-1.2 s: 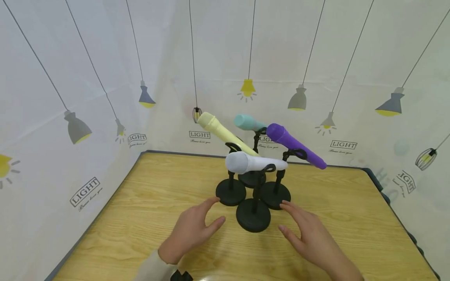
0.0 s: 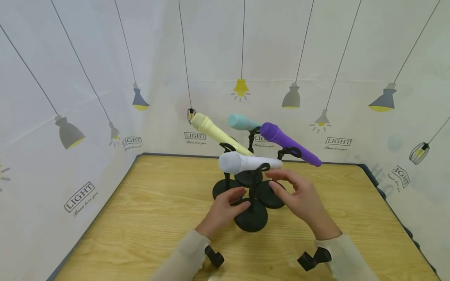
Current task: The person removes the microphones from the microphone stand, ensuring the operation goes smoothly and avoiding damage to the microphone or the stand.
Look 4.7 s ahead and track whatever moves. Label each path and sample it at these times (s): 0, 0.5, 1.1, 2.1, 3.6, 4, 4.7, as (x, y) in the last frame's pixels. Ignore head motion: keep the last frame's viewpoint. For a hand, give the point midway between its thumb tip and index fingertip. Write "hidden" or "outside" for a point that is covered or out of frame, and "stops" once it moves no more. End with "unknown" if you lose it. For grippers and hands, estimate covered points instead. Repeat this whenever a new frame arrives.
white microphone: (248, 162) (248, 163) (247, 167) (239, 173) (235, 171) (227, 169) (206, 165)
black microphone stand: (252, 200) (253, 200) (254, 204) (252, 213) stops
left hand: (247, 192) (258, 192) (259, 199) (256, 213) stops
right hand: (268, 177) (267, 164) (255, 165) (243, 175) (237, 174) (228, 171) (211, 168)

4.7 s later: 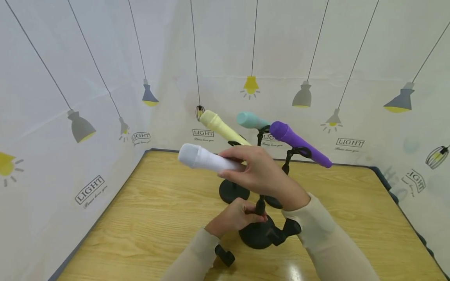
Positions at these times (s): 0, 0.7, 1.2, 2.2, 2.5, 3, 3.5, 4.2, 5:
white microphone: (217, 163) (202, 166) (226, 162) (281, 162) (293, 173) (301, 193) (309, 213) (308, 226) (306, 228)
right hand: (221, 166) (210, 168) (228, 164) (278, 163) (288, 173) (296, 192) (302, 208) (302, 222) (301, 226)

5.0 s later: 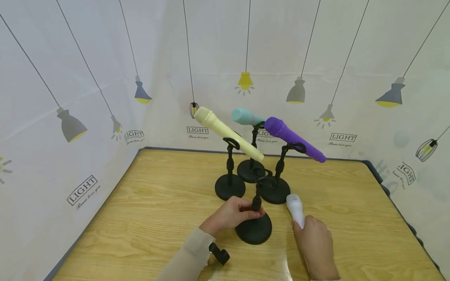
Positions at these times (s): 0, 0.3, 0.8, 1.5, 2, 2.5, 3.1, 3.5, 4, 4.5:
right hand: (297, 221) (296, 220) (300, 211) (276, 198) (260, 195) (254, 197) (253, 198) (252, 196) (247, 196) (256, 198)

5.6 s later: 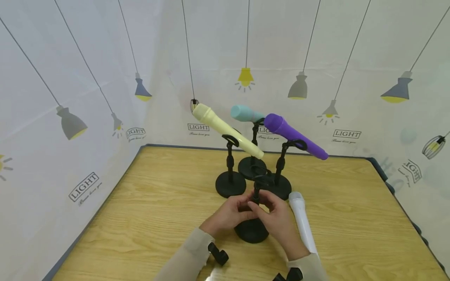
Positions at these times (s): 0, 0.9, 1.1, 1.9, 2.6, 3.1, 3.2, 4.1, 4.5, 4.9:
black microphone stand: (255, 207) (254, 207) (255, 207) (254, 207) (254, 207) (254, 207) (253, 207) (235, 205) (225, 201) (215, 197)
left hand: (258, 202) (257, 209) (257, 209) (257, 209) (257, 209) (257, 209) (257, 209) (240, 205) (231, 202) (221, 197)
right hand: (249, 195) (260, 193) (264, 183) (261, 174) (260, 179) (261, 179) (262, 179) (253, 183) (237, 186) (222, 185)

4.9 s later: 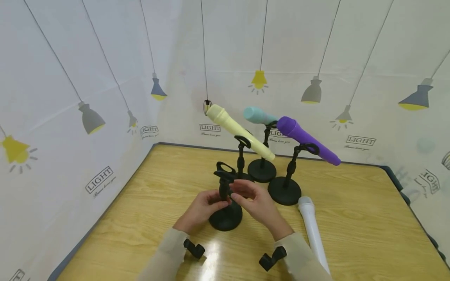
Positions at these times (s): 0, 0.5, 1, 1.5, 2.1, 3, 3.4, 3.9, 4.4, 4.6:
black microphone stand: (225, 197) (213, 191) (199, 180) (187, 169) (180, 158) stops
left hand: (230, 198) (219, 191) (206, 181) (195, 169) (187, 160) (179, 165) (201, 169) (228, 172) (242, 170) (243, 170)
right hand: (232, 186) (222, 186) (215, 188) (208, 186) (206, 187) (209, 189) (219, 185) (239, 182) (257, 182) (260, 182)

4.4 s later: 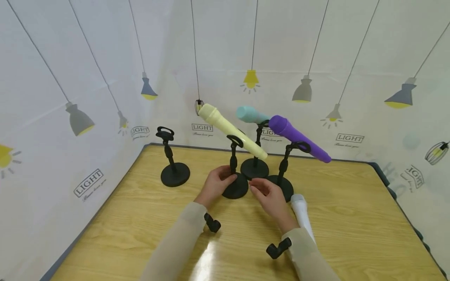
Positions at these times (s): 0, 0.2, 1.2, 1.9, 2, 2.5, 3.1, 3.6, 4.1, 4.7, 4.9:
pale yellow microphone: (232, 131) (232, 131) (231, 138) (234, 146) (236, 149) (242, 156) (244, 159) (244, 161) (242, 161) (240, 159) (238, 158)
black microphone stand: (233, 168) (234, 168) (233, 174) (236, 185) (237, 188) (243, 195) (249, 202) stops
left hand: (236, 169) (236, 169) (236, 176) (240, 187) (241, 188) (246, 195) (250, 203) (252, 204) stops
right hand: (250, 181) (253, 181) (259, 170) (262, 160) (261, 158) (253, 156) (241, 159) (240, 159) (236, 160) stops

